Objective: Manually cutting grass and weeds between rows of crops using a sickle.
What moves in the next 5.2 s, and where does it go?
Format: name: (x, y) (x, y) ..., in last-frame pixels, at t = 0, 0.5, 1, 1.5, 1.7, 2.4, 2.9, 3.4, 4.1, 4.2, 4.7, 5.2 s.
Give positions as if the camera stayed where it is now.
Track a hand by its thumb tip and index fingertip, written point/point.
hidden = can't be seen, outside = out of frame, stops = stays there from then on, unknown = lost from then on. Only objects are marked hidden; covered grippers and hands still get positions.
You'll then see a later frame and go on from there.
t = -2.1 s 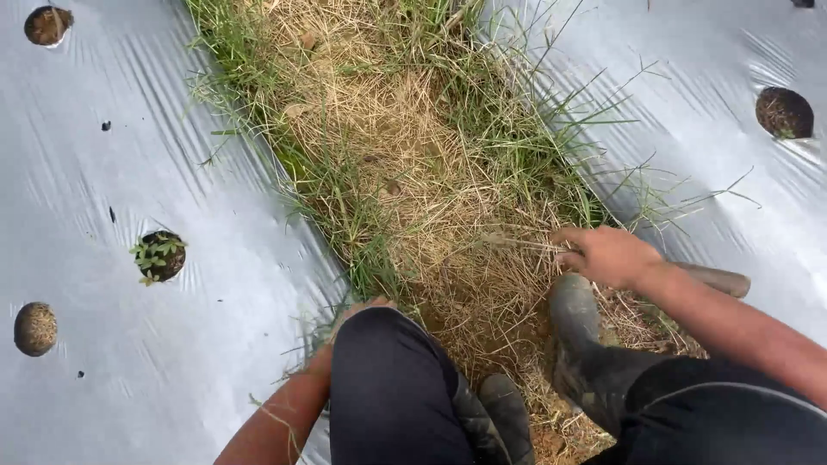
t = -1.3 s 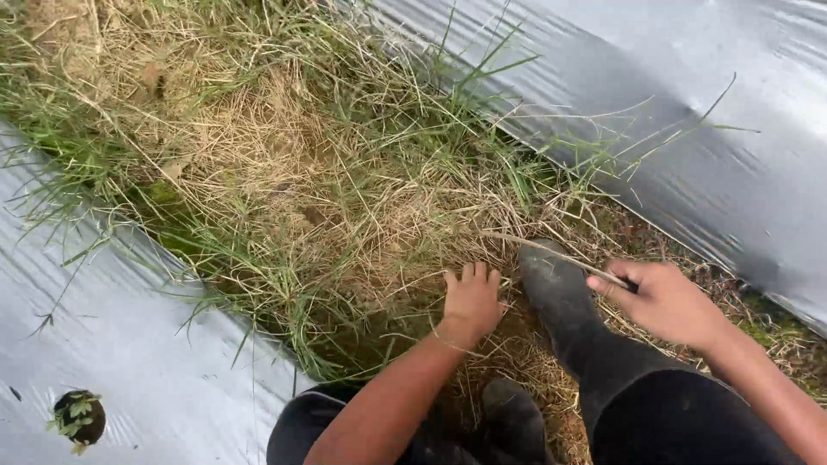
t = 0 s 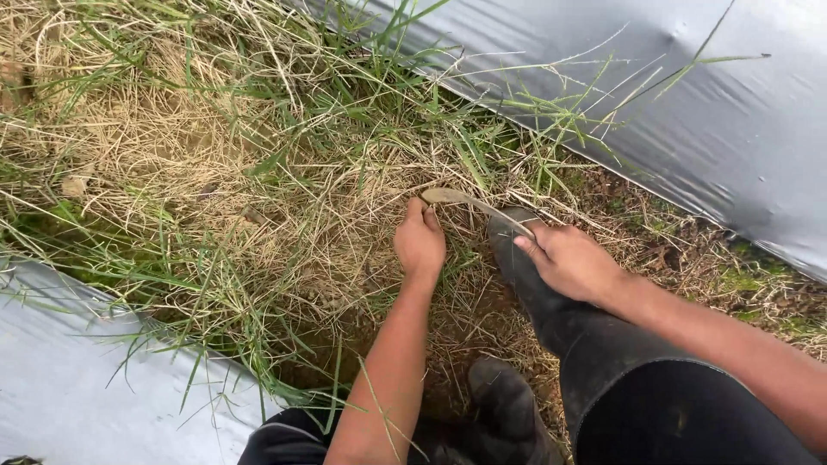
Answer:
sickle with wooden handle: (522, 229) (535, 235) (555, 224) (532, 233) (524, 237) (591, 223) (536, 219) (549, 229) (607, 223) (623, 219) (603, 212) (595, 225)
left hand: (432, 211)/(432, 216) (439, 220)/(442, 225) (440, 220)/(427, 219) (441, 223)/(440, 238) (438, 227)/(440, 240) (420, 217)/(410, 220) (445, 197)/(445, 205) (444, 209)/(441, 203) (408, 233)/(412, 221) (414, 234)/(408, 217) (513, 198)/(483, 188) (470, 246)/(466, 245)
right hand: (525, 247)/(528, 244) (547, 253)/(553, 261) (561, 245)/(590, 266) (538, 249)/(542, 256) (529, 250)/(534, 257) (596, 248)/(623, 272) (541, 232)/(544, 231) (559, 232)/(543, 225) (616, 244)/(638, 241) (624, 244)/(645, 237) (606, 239)/(631, 265) (596, 247)/(616, 261)

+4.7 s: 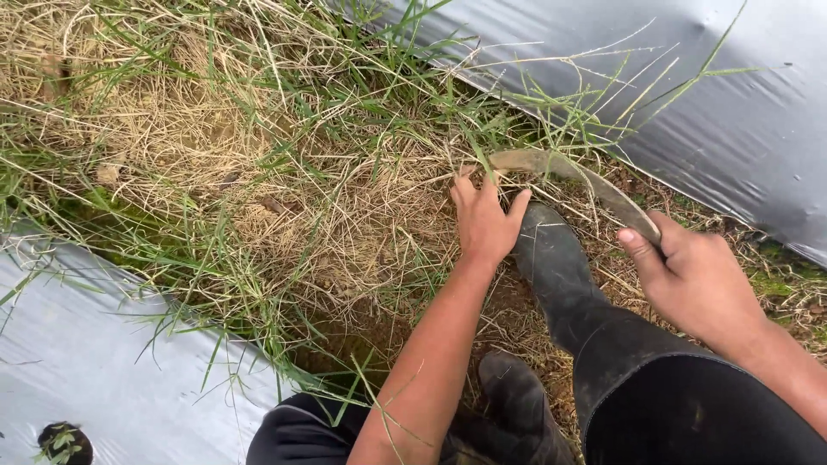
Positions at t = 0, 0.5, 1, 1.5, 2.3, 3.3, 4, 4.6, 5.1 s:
sickle with wooden handle: (623, 207) (614, 220) (609, 219) (581, 246) (569, 222) (575, 223) (588, 212) (636, 225) (629, 227)
left hand: (530, 190)/(499, 180) (484, 238)/(481, 237) (506, 188)/(484, 193) (489, 195)/(500, 200) (479, 196)/(470, 192) (485, 201)/(479, 189) (500, 206)/(486, 200) (507, 254)/(489, 244) (487, 215)/(513, 179)
right hand: (624, 234)/(650, 262) (614, 243)/(635, 257) (609, 243)/(628, 261) (600, 259)/(594, 244) (574, 232)/(576, 215) (585, 240)/(601, 240) (582, 216)/(589, 205) (634, 235)/(668, 252) (625, 241)/(636, 230)

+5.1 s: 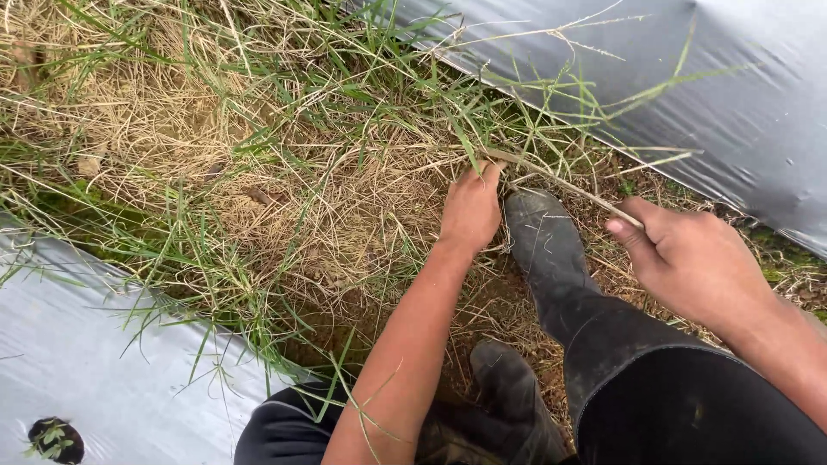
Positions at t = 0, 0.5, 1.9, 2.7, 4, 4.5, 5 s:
sickle with wooden handle: (618, 213) (600, 217) (623, 203) (600, 201) (571, 191) (581, 198) (563, 202)
left hand: (476, 202)/(503, 165) (488, 183)/(478, 176) (401, 249)/(418, 239) (474, 190)/(483, 162) (468, 168)/(467, 181) (468, 171)/(473, 180) (469, 173)/(474, 181)
right hand: (613, 227)/(625, 216) (600, 229)/(626, 238) (624, 225)/(633, 242) (597, 225)/(610, 245) (575, 215)/(575, 217) (582, 221)/(583, 223) (568, 217)/(570, 223)

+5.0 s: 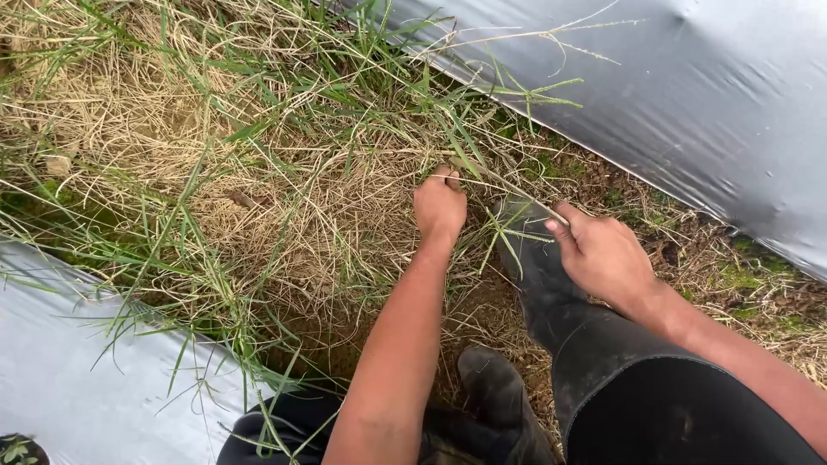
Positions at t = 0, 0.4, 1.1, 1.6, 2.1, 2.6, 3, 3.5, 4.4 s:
sickle with wooden handle: (549, 212) (552, 206) (531, 189) (525, 188) (544, 195) stops
right hand: (554, 228)/(555, 233) (555, 231)/(550, 233) (551, 221)/(522, 167) (552, 222)/(511, 167) (558, 221)/(540, 172) (557, 228)/(541, 184) (555, 229)/(543, 181) (549, 219)/(537, 178) (552, 227)/(538, 188)

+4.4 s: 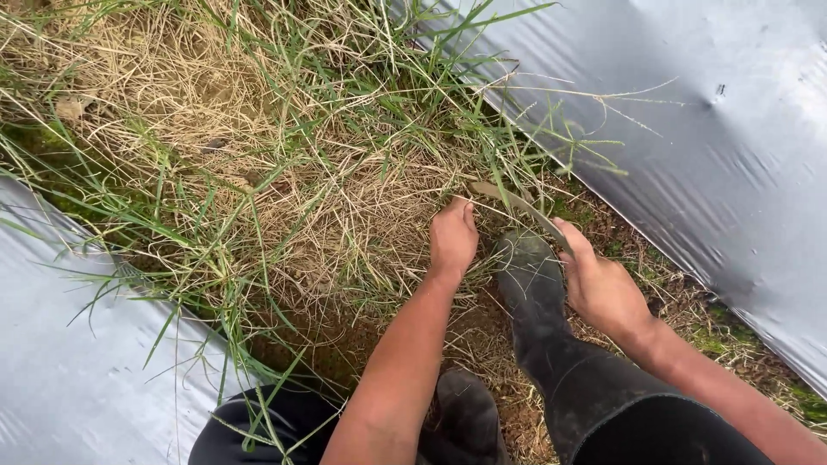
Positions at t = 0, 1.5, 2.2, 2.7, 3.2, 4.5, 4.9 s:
sickle with wooden handle: (556, 232) (584, 237) (555, 239) (545, 233) (538, 232) (558, 235) (547, 236)
left hand: (468, 207)/(473, 221) (463, 203)/(465, 180) (449, 208)/(450, 214) (449, 210)/(451, 220) (447, 210)/(452, 220) (449, 216)/(453, 197) (447, 210)/(442, 207)
right hand: (564, 262)/(557, 224) (584, 269)/(591, 246) (564, 270)/(563, 245) (551, 257)/(546, 231) (550, 262)/(543, 236) (566, 261)/(571, 243) (562, 264)/(562, 245)

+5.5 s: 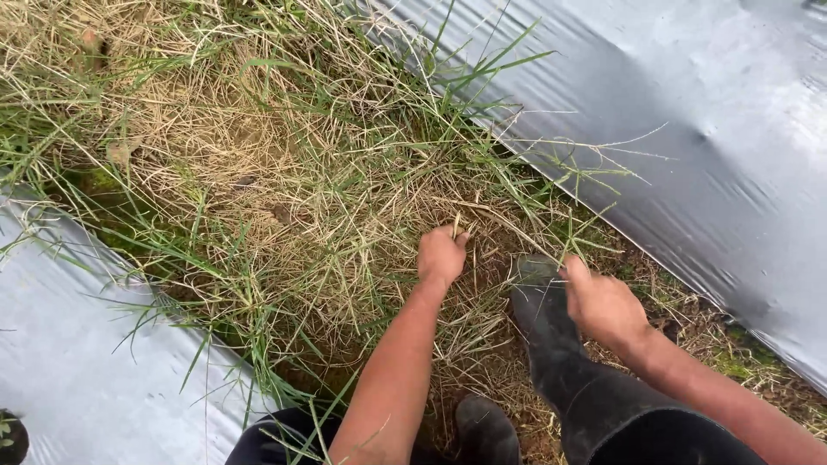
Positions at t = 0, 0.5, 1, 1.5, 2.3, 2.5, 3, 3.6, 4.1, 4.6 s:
sickle with wooden handle: (549, 256) (547, 258) (546, 259) (572, 262) (575, 276) (584, 265) (607, 260) (592, 272) (549, 263) (525, 268)
left hand: (468, 243)/(469, 248) (467, 242)/(470, 248) (463, 243)/(460, 242) (467, 256)/(474, 261) (520, 330)/(496, 299) (503, 262)/(487, 236) (467, 189)/(458, 188) (480, 251)/(480, 254) (427, 229)/(412, 221) (429, 234)/(440, 248)
right hand: (569, 286)/(564, 269) (567, 290)/(567, 281) (570, 290)/(557, 271) (589, 289)/(587, 273) (584, 300)/(589, 278) (590, 294)/(597, 277) (604, 287)/(616, 273) (592, 287)/(601, 304) (560, 278)/(555, 262) (544, 275)/(518, 258)

